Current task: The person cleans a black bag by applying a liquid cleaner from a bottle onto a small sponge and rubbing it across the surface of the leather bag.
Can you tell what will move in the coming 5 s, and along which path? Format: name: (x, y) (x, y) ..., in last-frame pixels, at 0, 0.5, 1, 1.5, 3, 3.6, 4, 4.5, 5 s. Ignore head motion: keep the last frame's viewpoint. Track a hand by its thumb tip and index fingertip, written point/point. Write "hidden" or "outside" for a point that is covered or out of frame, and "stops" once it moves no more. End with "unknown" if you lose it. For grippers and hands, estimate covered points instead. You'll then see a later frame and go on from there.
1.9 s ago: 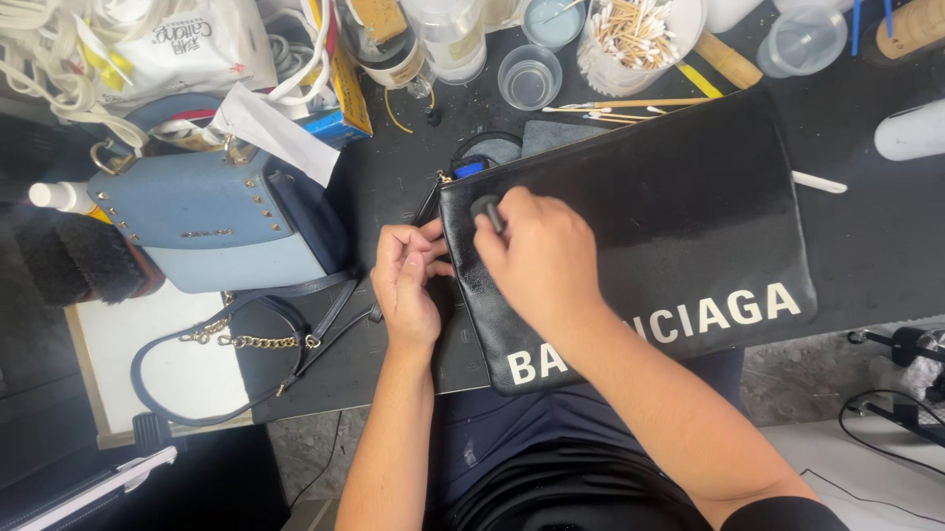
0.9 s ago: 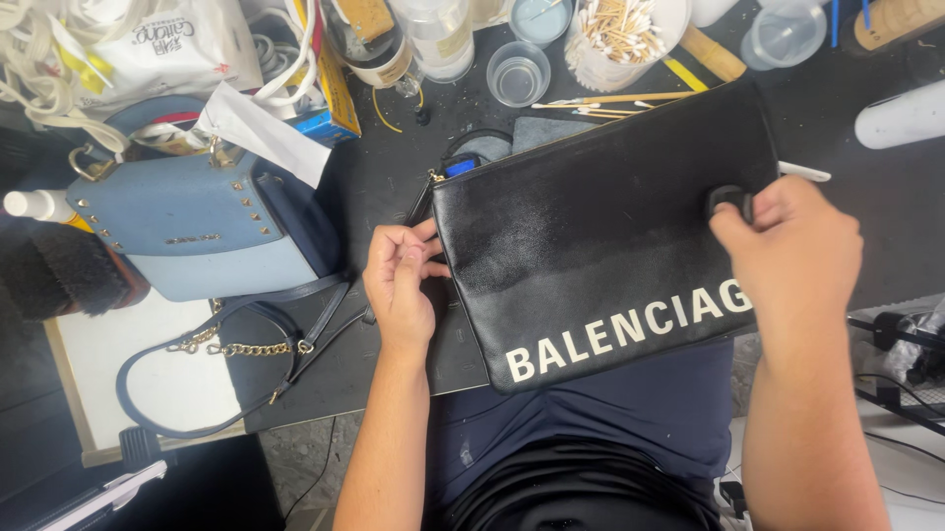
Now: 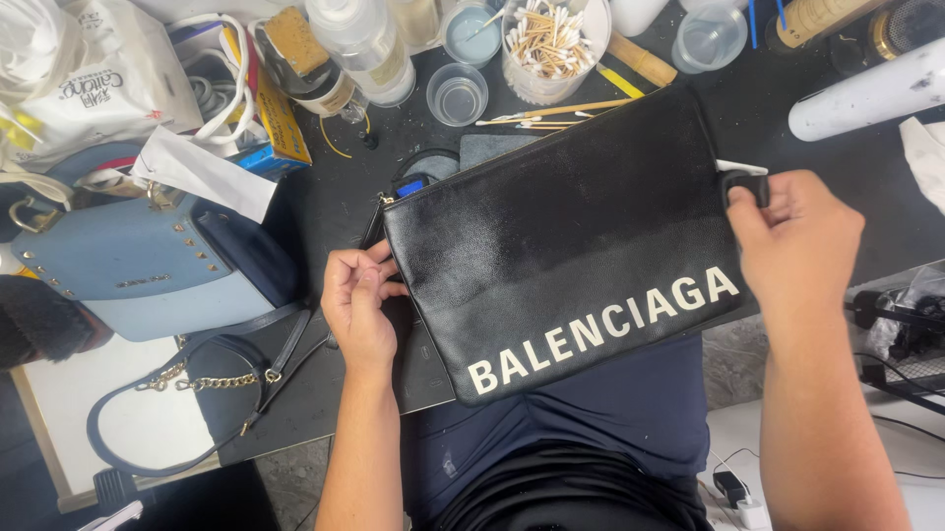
small black sponge: (744, 189) (698, 197) (734, 190) (474, 264) (567, 220) (528, 267) (499, 278) (689, 243) (596, 298)
left hand: (368, 267)/(373, 268) (372, 267)/(376, 267) (369, 269)/(374, 268) (371, 270)/(376, 269) (370, 268)/(376, 269) (372, 266)/(378, 268) (374, 263)/(378, 265) (490, 314)/(487, 312) (604, 320)/(599, 288)
right hand: (737, 192)/(755, 207) (695, 199)/(705, 202) (728, 191)/(742, 200) (466, 274)/(492, 274) (570, 239)/(579, 221) (545, 282)/(540, 259) (516, 289)/(520, 271) (667, 258)/(675, 234) (602, 317)/(617, 291)

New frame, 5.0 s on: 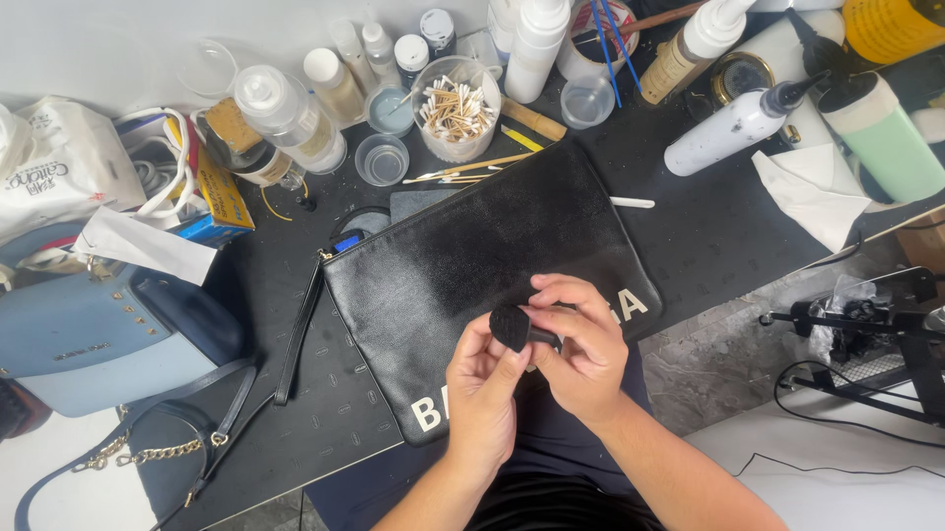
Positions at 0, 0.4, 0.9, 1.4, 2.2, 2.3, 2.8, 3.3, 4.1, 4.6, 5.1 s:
small black sponge: (512, 326) (498, 327) (437, 350) (496, 362) (492, 249) (440, 280) (556, 198) (355, 281) (443, 322) (438, 335) (429, 341)
white squeeze bottle with black nozzle: (729, 130) (729, 130) (752, 123) (727, 130) (727, 130) (727, 130) (727, 130) (727, 130) (727, 130) (731, 128) (561, 264)
left hand: (523, 345)/(518, 317) (492, 341)/(500, 327) (441, 373)/(423, 339) (494, 357)/(490, 357) (333, 325)/(323, 301) (331, 326)/(327, 301) (321, 329)/(325, 305) (320, 331)/(325, 317) (455, 338)/(452, 320) (431, 342)/(427, 326) (415, 354)/(408, 344)
right hand: (518, 342)/(524, 317) (607, 315)/(623, 288) (731, 151)/(791, 101) (544, 366)/(547, 329) (490, 256)/(506, 249) (438, 289)/(454, 279) (551, 200)/(570, 197) (348, 289)/(364, 278) (640, 236)/(683, 205) (699, 164)/(760, 106) (552, 279)/(511, 281)

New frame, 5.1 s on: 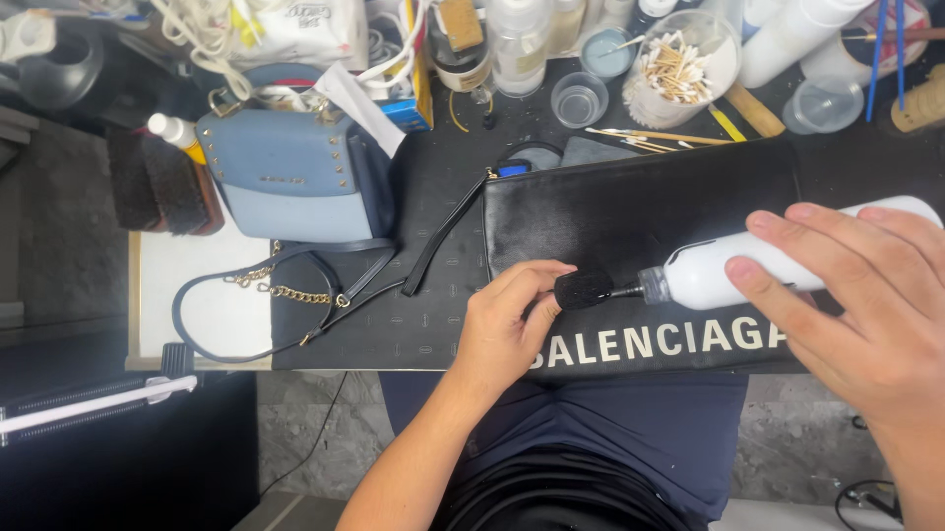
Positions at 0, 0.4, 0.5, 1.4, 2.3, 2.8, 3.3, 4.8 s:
small black sponge: (583, 288) (579, 286) (576, 287) (569, 288) (575, 286) (570, 288) (618, 299) (807, 298)
white squeeze bottle with black nozzle: (790, 257) (750, 245) (747, 247) (769, 241) (763, 243) (827, 255) outside outside
left hand: (564, 295)/(562, 283) (560, 296)/(558, 284) (560, 294)/(557, 285) (557, 296)/(556, 287) (565, 296)/(561, 289) (558, 297)/(558, 286) (600, 308)/(605, 289) (489, 219)/(467, 201)
right hand: (772, 268)/(731, 254) (714, 262)/(684, 259) (708, 265)/(682, 263) (721, 255)/(696, 252) (720, 259)/(695, 252) (778, 262)/(855, 236) outside (815, 309)/(824, 290)

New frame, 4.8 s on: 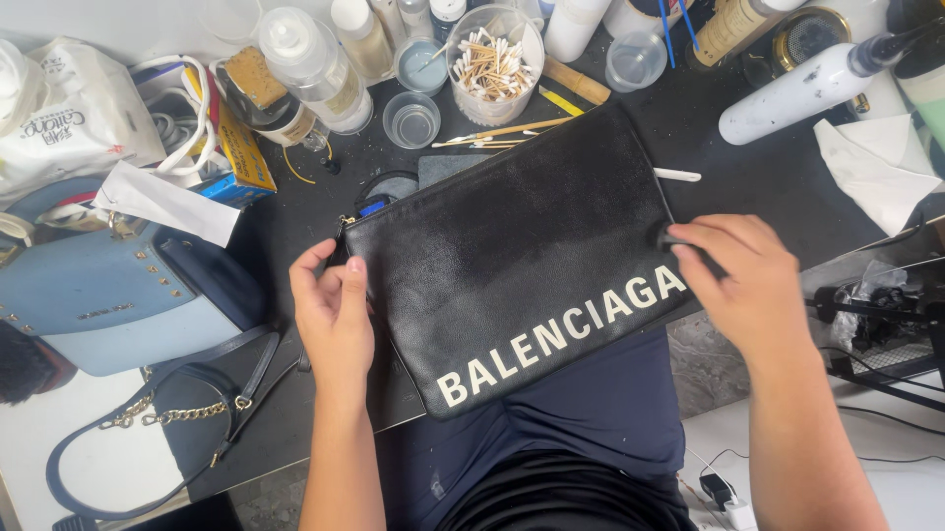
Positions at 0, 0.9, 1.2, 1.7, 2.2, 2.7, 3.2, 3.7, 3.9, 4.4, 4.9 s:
small black sponge: (672, 240) (627, 244) (575, 258) (536, 276) (481, 303) (430, 331) (439, 324) (401, 344) (461, 309) (672, 232) (594, 241)
right hand: (682, 249)/(682, 229) (627, 257)/(627, 233) (584, 269)/(583, 245) (544, 290)/(545, 266) (482, 313)/(485, 292) (428, 347)/(434, 326) (441, 336)/(443, 318) (399, 356)/(407, 336) (460, 318)/(471, 301) (667, 233)/(680, 223) (593, 245)/(599, 232)

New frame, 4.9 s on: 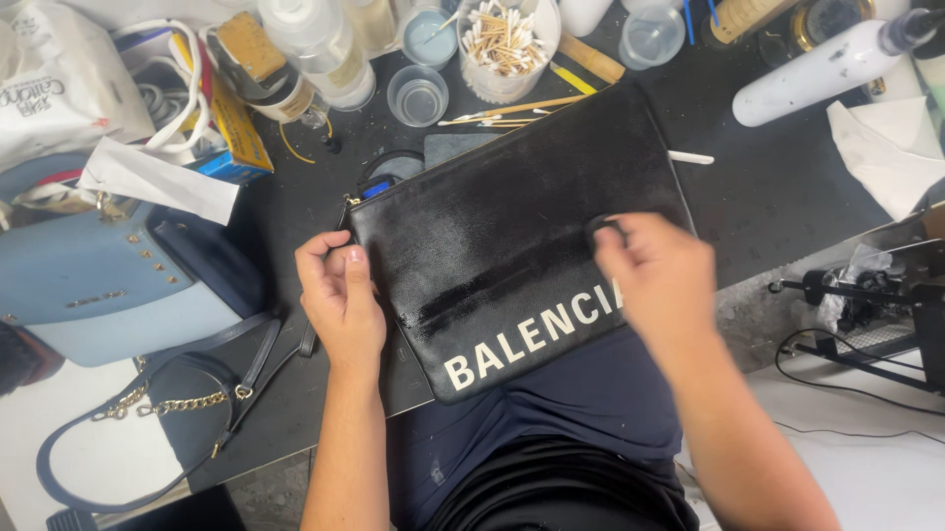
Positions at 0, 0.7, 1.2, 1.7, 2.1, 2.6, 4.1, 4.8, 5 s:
small black sponge: (604, 232) (595, 233) (722, 206) (647, 215) (475, 276) (402, 304) (387, 306) (534, 243) (432, 295)
left hand: (356, 247)/(344, 240) (355, 245)/(340, 238) (356, 243)/(343, 235) (341, 245)/(339, 236) (334, 245)/(326, 227) (358, 254)/(338, 210) stops
right hand: (602, 236)/(609, 223) (602, 233)/(605, 222) (728, 198)/(722, 204) (650, 207)/(662, 213) (465, 288)/(485, 282) (413, 317)/(405, 296) (416, 335)/(395, 322) (541, 276)/(534, 245) (443, 328)/(437, 302)

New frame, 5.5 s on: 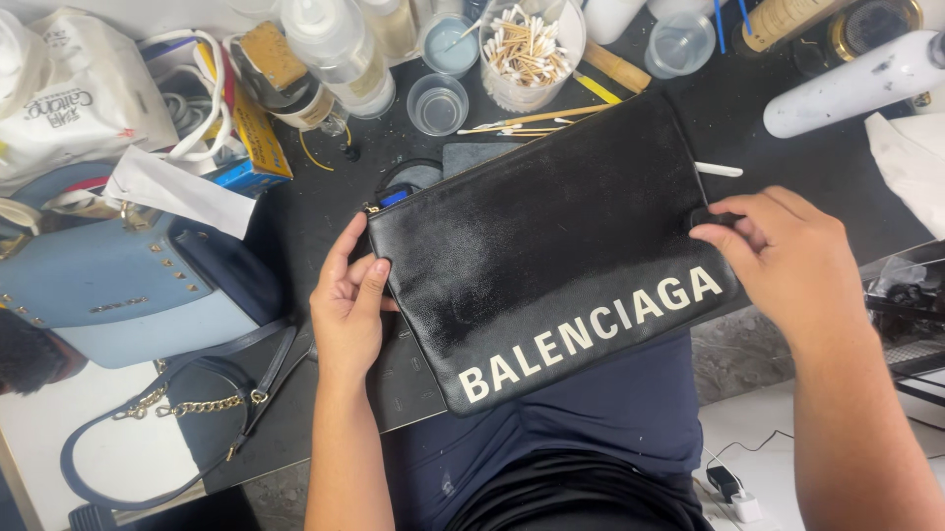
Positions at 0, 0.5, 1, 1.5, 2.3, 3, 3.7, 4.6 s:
small black sponge: (707, 221) (532, 285) (700, 243) (516, 261) (413, 354) (501, 310) (633, 254) (717, 239)
right hand: (700, 232)/(719, 212) (526, 294)/(553, 304) (694, 243)/(726, 256) (509, 270)/(537, 281) (406, 365)/(427, 354) (493, 317)/(512, 301) (624, 262)/(645, 246) (702, 240)/(722, 221)

